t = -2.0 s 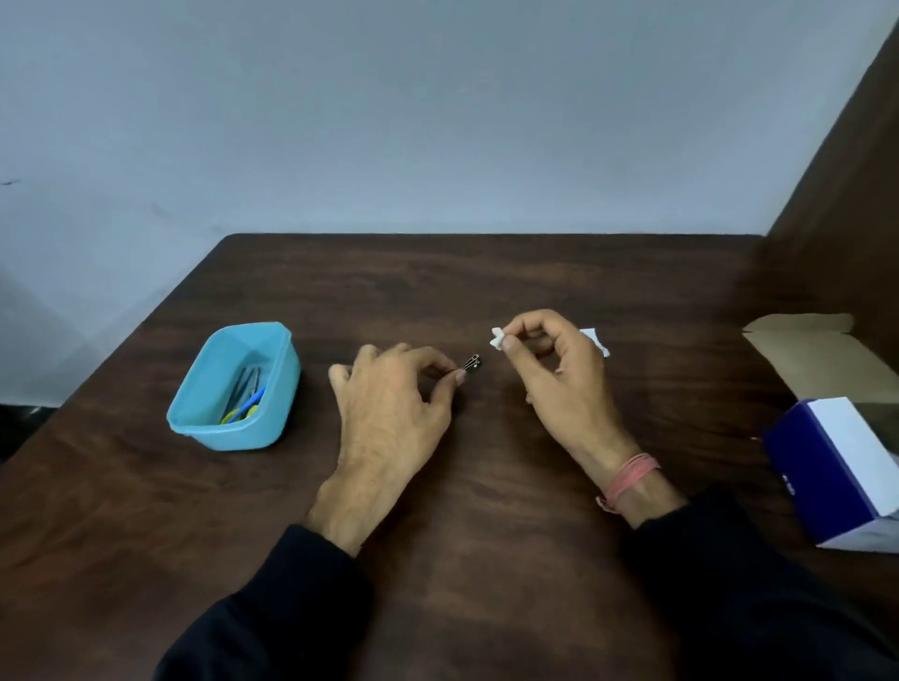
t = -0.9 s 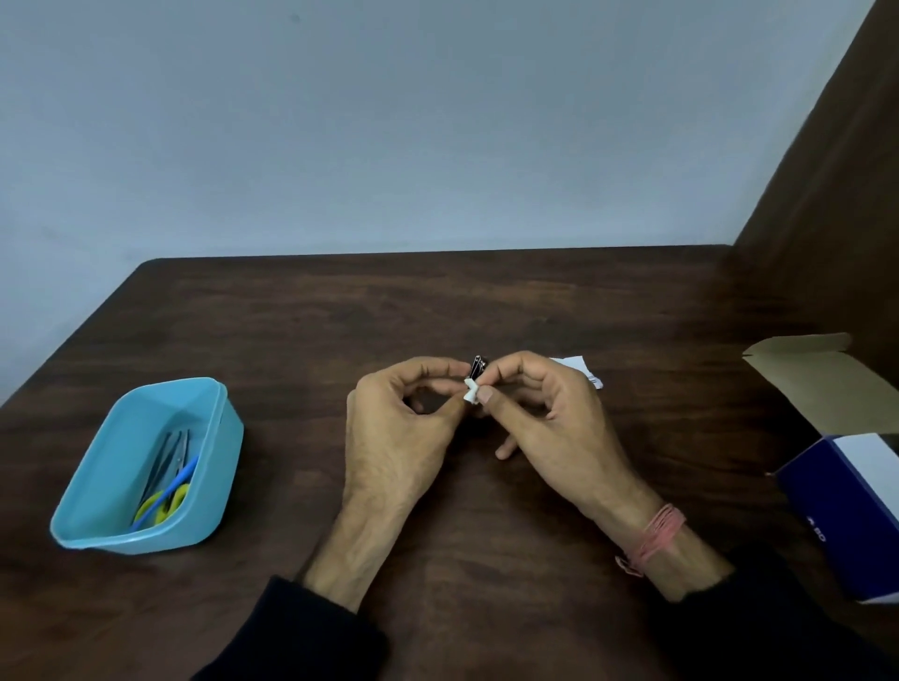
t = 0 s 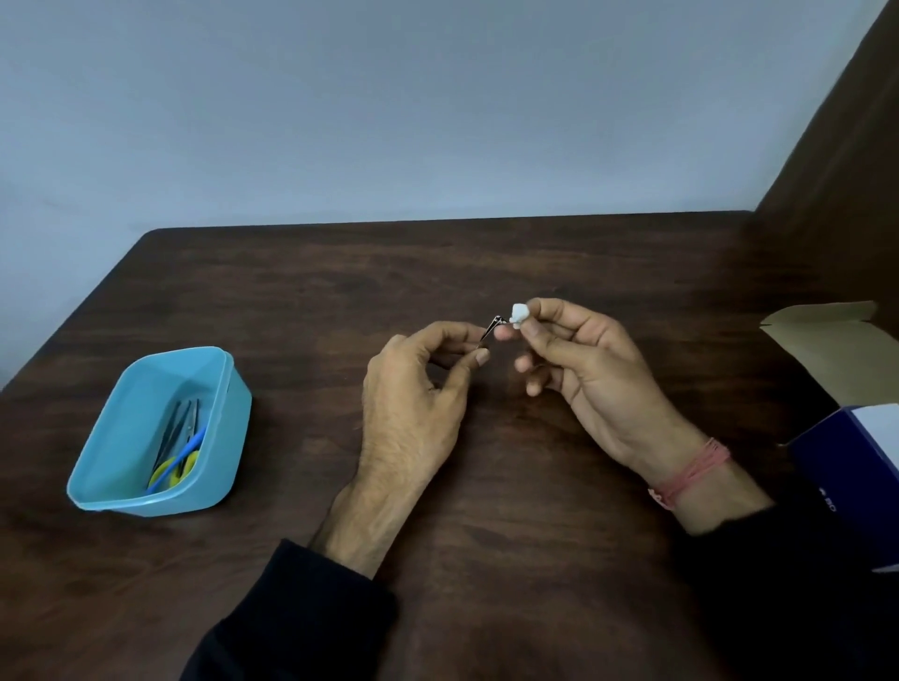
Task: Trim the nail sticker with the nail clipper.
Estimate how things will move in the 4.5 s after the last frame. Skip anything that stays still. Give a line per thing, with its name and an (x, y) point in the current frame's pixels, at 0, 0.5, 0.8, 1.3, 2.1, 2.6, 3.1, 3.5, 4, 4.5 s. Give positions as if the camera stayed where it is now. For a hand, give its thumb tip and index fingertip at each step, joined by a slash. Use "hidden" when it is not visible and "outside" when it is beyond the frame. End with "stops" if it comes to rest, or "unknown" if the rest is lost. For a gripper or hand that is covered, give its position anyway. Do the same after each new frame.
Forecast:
metal nail clipper: (489, 331) (483, 349) (466, 331) (490, 343) (491, 349) (487, 355) (491, 354) (494, 353) (485, 352) (483, 354)
small folded white wipe: (520, 313) (495, 332) (509, 325) (495, 341) (497, 340) (496, 340) (509, 326) (504, 328) (493, 345) (490, 347)
left hand: (478, 352)/(479, 335) (494, 367)/(504, 316) (468, 336)/(480, 313) (492, 350)/(505, 333) (492, 356)/(505, 331) (485, 364)/(507, 333) stops
right hand: (527, 331)/(515, 318) (511, 343)/(505, 337) (522, 333)/(518, 329) (512, 341)/(517, 336) (507, 345)/(514, 343) (510, 347)/(513, 346) (519, 335)/(525, 330) (518, 338)/(524, 335) (506, 352)/(510, 348) (505, 351)/(509, 349)

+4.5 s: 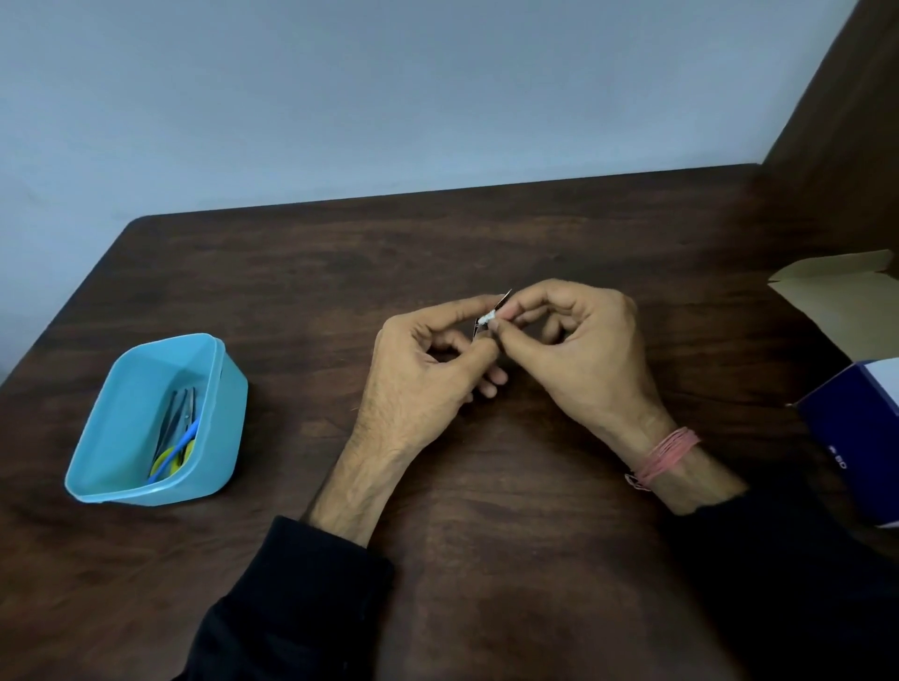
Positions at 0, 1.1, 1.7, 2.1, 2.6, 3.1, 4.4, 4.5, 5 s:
metal nail clipper: (480, 326) (491, 317) (479, 316) (468, 315) (495, 301) stops
small folded white wipe: (487, 319) (492, 301) (498, 299) (494, 303) (495, 296) (498, 299) (503, 301) (502, 301) (496, 294)
left hand: (485, 339)/(498, 300) (480, 320)/(496, 303) (488, 325)/(491, 308) (480, 318)/(483, 310) (483, 313)/(479, 317) (485, 313)/(476, 326) (482, 314)/(472, 335) (480, 314)/(471, 334) (485, 314)/(473, 348)
right hand: (503, 322)/(507, 319) (504, 308)/(514, 305) (510, 303)/(512, 291) (511, 305)/(503, 295) (512, 306)/(504, 299) (513, 307)/(504, 303) (517, 302)/(510, 300) stops

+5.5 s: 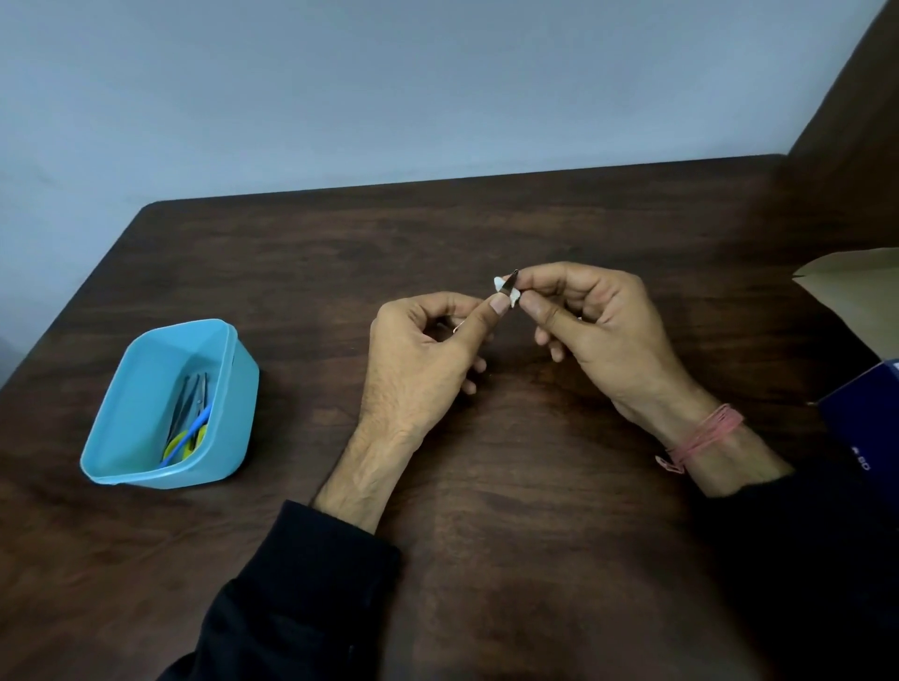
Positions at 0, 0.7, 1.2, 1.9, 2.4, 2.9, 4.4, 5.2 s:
left hand: (499, 302)/(493, 321) (505, 311)/(504, 318) (507, 308)/(500, 323) (505, 312)/(497, 326) (504, 311)/(495, 327) (504, 315)/(495, 330) (493, 311)/(504, 301) (492, 313)/(508, 301)
right hand: (524, 303)/(515, 290) (521, 304)/(524, 299) (514, 305)/(515, 305) (516, 302)/(519, 305) (519, 304)/(520, 306) (515, 309)/(513, 313) (518, 308)/(535, 299) (523, 304)/(526, 299)

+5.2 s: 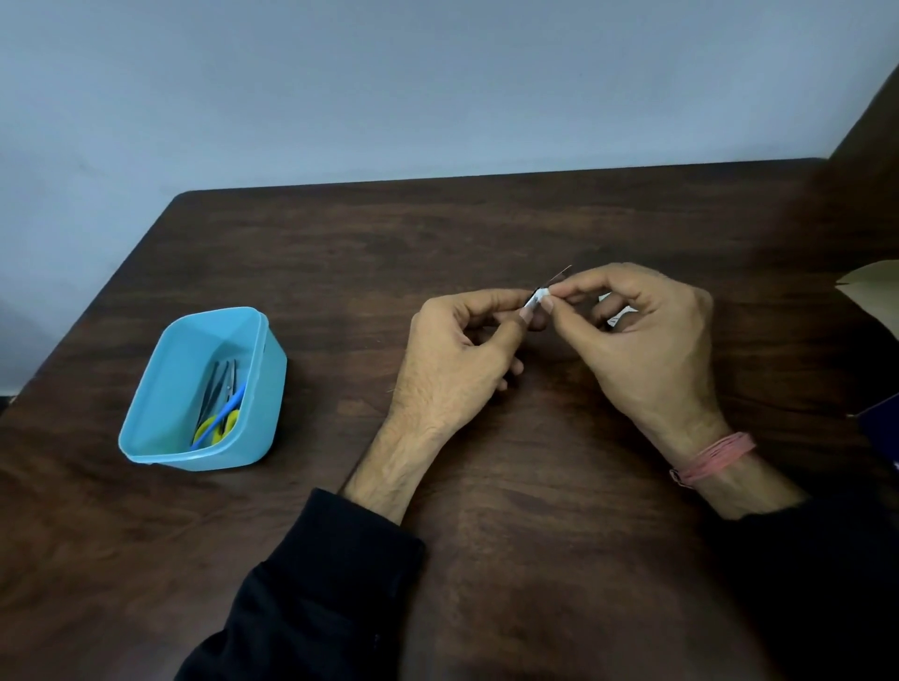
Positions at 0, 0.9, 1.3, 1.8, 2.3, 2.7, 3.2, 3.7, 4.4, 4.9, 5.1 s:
metal nail clipper: (534, 299) (542, 293) (546, 292) (543, 296) (541, 296) (543, 294) (536, 304) (536, 302) (542, 286) (534, 281) (532, 278)
small folded white wipe: (542, 295) (546, 293) (535, 302) (532, 308) (528, 309) (534, 306) (543, 298) (540, 299) (534, 298) stops

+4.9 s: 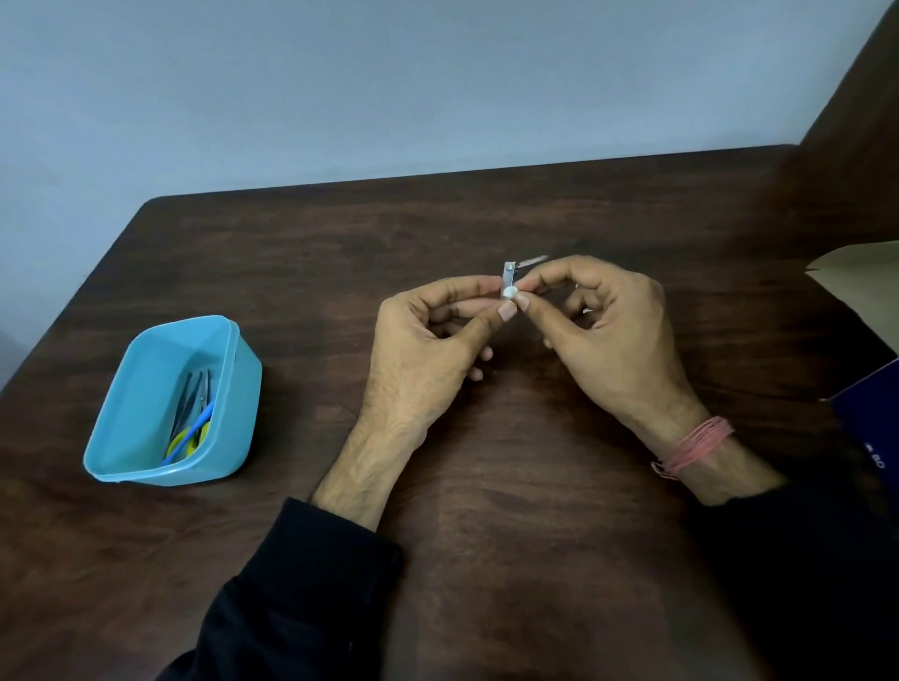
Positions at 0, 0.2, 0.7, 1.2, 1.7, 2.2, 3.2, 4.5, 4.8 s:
metal nail clipper: (508, 278) (506, 275) (514, 289) (511, 290) (513, 299) (509, 306) (511, 300) (506, 285) (501, 301)
left hand: (502, 310)/(496, 292) (504, 312)/(498, 293) (501, 318)/(506, 298) (494, 315)/(508, 298) (497, 318)/(511, 303) (494, 321)/(511, 307) (490, 320)/(511, 302) (484, 293)/(504, 290) (484, 296)/(502, 295)
right hand: (525, 299)/(525, 292) (524, 298)/(524, 292) (533, 295)/(537, 292) (532, 298)/(533, 295) (532, 297)/(535, 296) (533, 297)/(536, 295) (531, 304)/(531, 300) (516, 319)/(509, 314) (527, 295)/(528, 290)

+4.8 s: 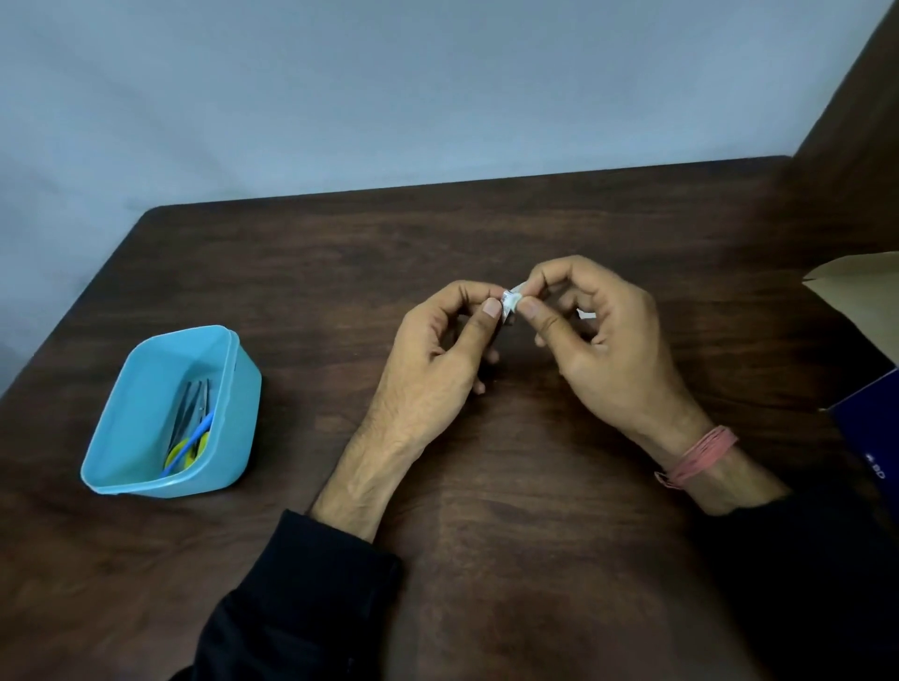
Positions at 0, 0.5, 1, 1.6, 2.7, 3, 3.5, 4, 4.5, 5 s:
metal nail clipper: (501, 312) (510, 302) (523, 310) (522, 302) (531, 294) (503, 303) (465, 292) (149, 400) hidden hidden
small folded white wipe: (511, 300) (524, 294) (528, 294) (541, 282) hidden hidden (501, 318) (384, 378) (372, 407) (516, 362)
left hand: (484, 307)/(502, 306) (486, 311)/(507, 300) (506, 315)/(516, 299) (502, 312)/(513, 297) (508, 317)/(507, 298) (507, 316)/(486, 312) (454, 315)/(444, 290) (127, 405)/(131, 404) (196, 400)/(162, 382) (369, 386)/(272, 264)
right hand: (527, 305)/(528, 300) (535, 296)/(537, 299) (538, 294)/(542, 298) (546, 285)/(552, 289) (516, 315)/(512, 307) (512, 323)/(502, 315) (514, 315)/(508, 309) (398, 375)/(393, 371) (384, 401)/(379, 400) (554, 368)/(531, 357)

